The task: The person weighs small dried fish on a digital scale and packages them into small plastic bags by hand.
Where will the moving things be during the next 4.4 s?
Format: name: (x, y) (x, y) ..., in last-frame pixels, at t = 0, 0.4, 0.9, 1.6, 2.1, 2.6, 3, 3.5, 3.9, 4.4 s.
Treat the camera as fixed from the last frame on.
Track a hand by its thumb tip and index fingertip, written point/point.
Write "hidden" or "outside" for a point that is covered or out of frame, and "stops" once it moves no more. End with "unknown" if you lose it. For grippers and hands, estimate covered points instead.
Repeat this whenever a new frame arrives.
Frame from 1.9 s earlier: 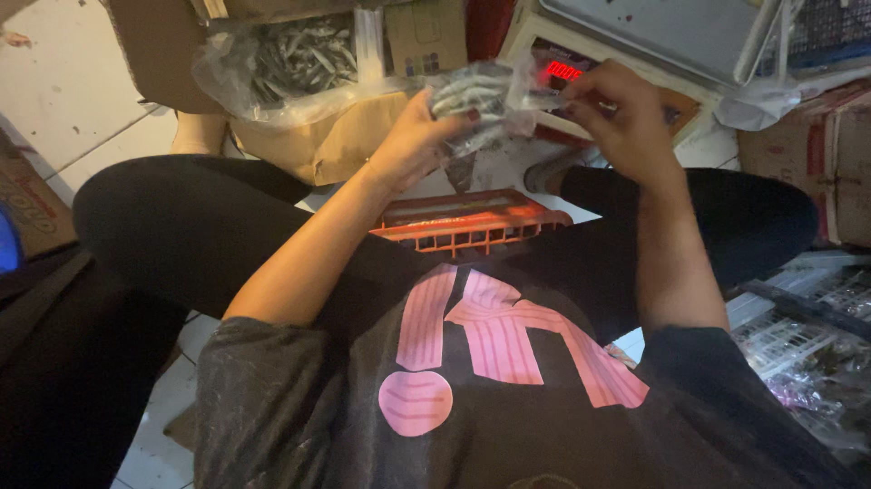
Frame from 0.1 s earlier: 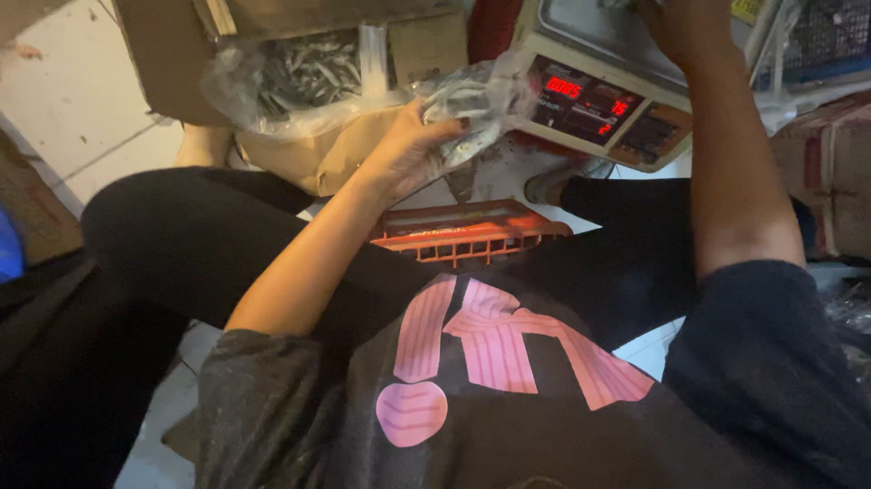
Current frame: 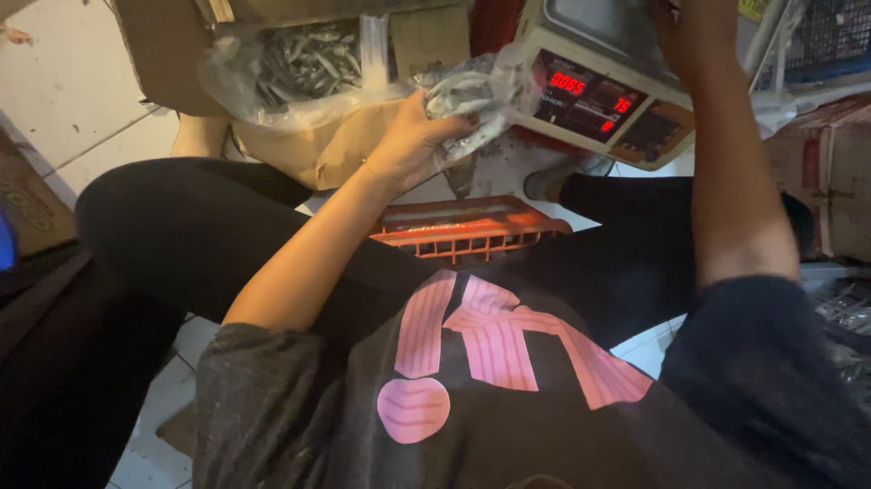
clear plastic bag of dried fish: (472, 103) (473, 113) (473, 111) (478, 113) (478, 112) (482, 100) (494, 104) (478, 88) (506, 106) (529, 98)
left hand: (468, 126)/(470, 90) (480, 125)/(484, 95) (470, 115)/(469, 89) (479, 130)/(479, 94) (481, 130)/(481, 89) (482, 136)/(481, 86) (487, 140)/(476, 82) (476, 127)/(468, 79) (484, 128)/(483, 79) (531, 133)/(539, 130)
right hand: (659, 19)/(662, 6) (585, 105)/(585, 85) (537, 108)/(533, 91) (530, 119)/(533, 108) (524, 120)/(516, 104) (550, 106)/(561, 72) (586, 75)/(576, 52) (614, 90)/(616, 70) (594, 63)/(569, 58) (579, 38)/(562, 22)

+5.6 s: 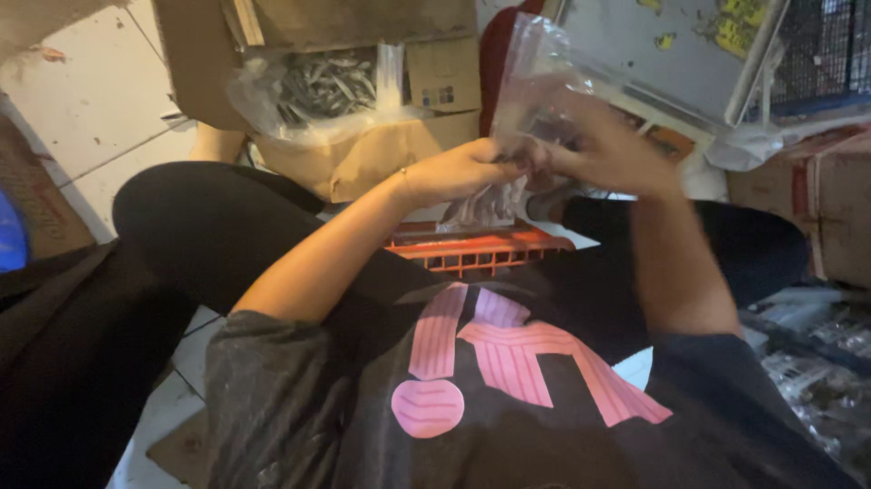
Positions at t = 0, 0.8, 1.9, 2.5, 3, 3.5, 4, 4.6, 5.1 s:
clear plastic bag of dried fish: (506, 170) (518, 165) (534, 214) (519, 173) (499, 168) (499, 167) (490, 172) (483, 169) (479, 157)
left hand: (523, 170)/(542, 169) (526, 164)/(515, 185) (532, 204)/(522, 225) (513, 153)/(521, 141) (499, 145)/(500, 125) (505, 152)/(528, 126) (489, 147)/(508, 118) (488, 135)/(490, 121) (484, 128)/(482, 105)
right hand: (546, 128)/(539, 70) (586, 42)/(555, 119) (562, 223)/(557, 206) (540, 158)/(524, 146) (511, 156)/(504, 153) (523, 137)/(523, 132) (516, 143)/(512, 132) (504, 146)/(502, 130) (504, 118)/(495, 119)

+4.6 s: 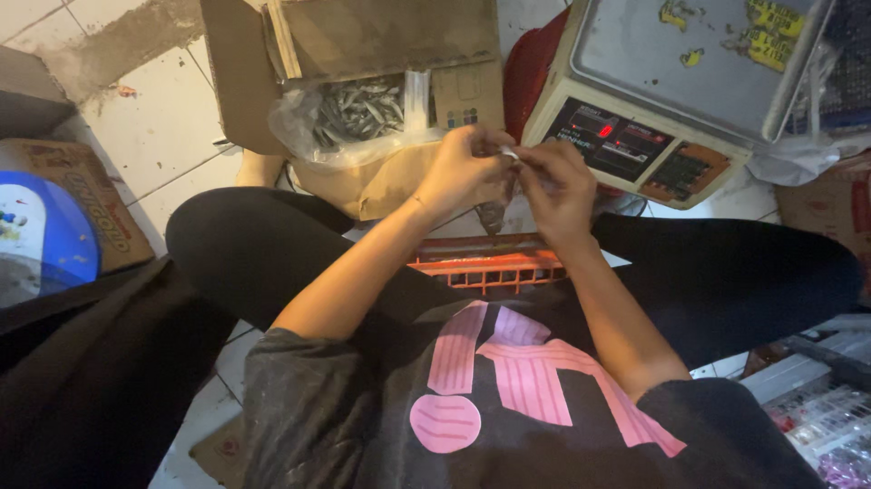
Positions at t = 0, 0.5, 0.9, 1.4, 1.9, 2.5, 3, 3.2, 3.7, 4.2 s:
clear plastic bag of dried fish: (504, 190) (499, 179) (511, 187) (511, 191) (510, 191) (516, 226) (533, 245) (548, 254) hidden hidden
left hand: (508, 157)/(511, 143) (504, 152)/(501, 130) (514, 156)/(523, 137) (518, 146)/(520, 136) (529, 183)/(535, 152) (534, 211)/(538, 206) (536, 217)/(533, 220) (541, 236)/(553, 230) (372, 173)/(357, 163) (363, 172)/(357, 159)
right hand: (525, 168)/(522, 153) (524, 140)/(516, 142) (529, 152)/(519, 147) (523, 177)/(515, 181) (534, 152)/(533, 151) (534, 178)/(528, 180) (565, 186)/(558, 180) (588, 204)/(575, 198) (671, 162)/(681, 142) (355, 127)/(338, 106)

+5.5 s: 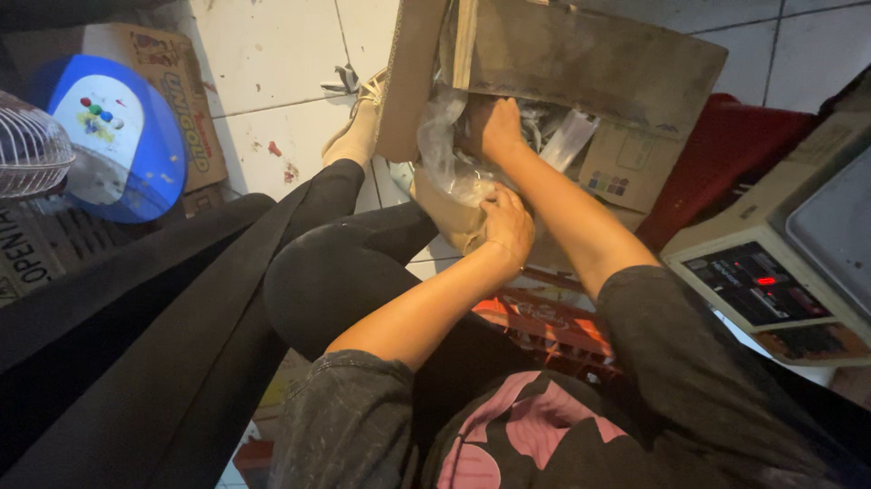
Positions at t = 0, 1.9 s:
left hand: (518, 218)/(507, 200) (554, 252)/(551, 220)
right hand: (460, 138)/(474, 96) outside

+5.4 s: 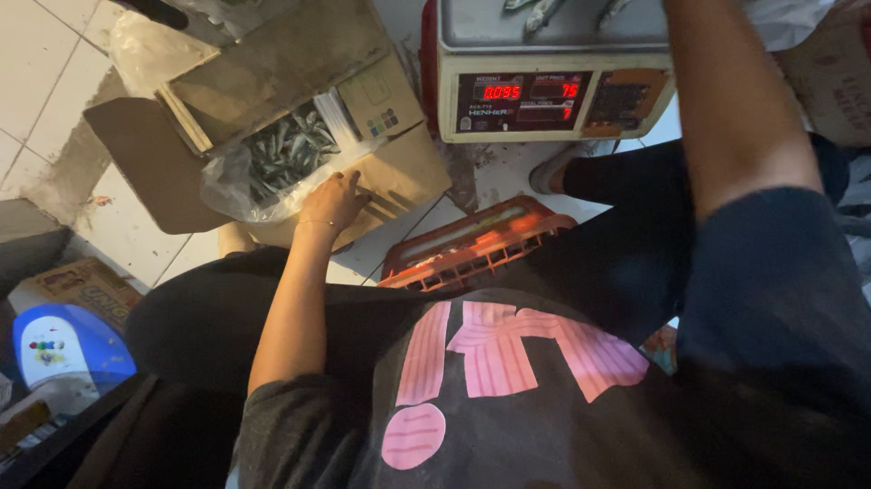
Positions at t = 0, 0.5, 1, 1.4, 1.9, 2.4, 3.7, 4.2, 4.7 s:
left hand: (369, 197)/(355, 177) (370, 196)/(356, 176) (391, 191)/(384, 166) (360, 167)/(367, 170) (316, 135)/(308, 141) (317, 112)/(317, 117) (381, 193)/(366, 174) stops

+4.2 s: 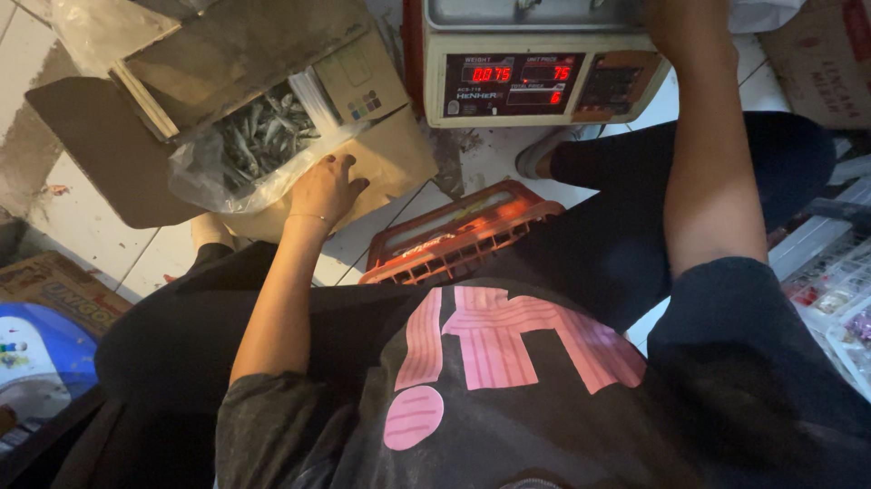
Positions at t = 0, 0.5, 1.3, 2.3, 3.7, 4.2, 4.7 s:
left hand: (366, 183)/(350, 161) (367, 182)/(352, 158) (325, 171)/(302, 158) (296, 149)/(269, 144) (302, 79)/(314, 88) (295, 80)/(300, 85) (354, 119)/(351, 108)
right hand: (665, 0)/outside (666, 2)/outside (398, 199)/(392, 187) (316, 100)/(316, 88) (463, 69)/(463, 49) (483, 74)/(483, 60) (411, 127)/(412, 101)

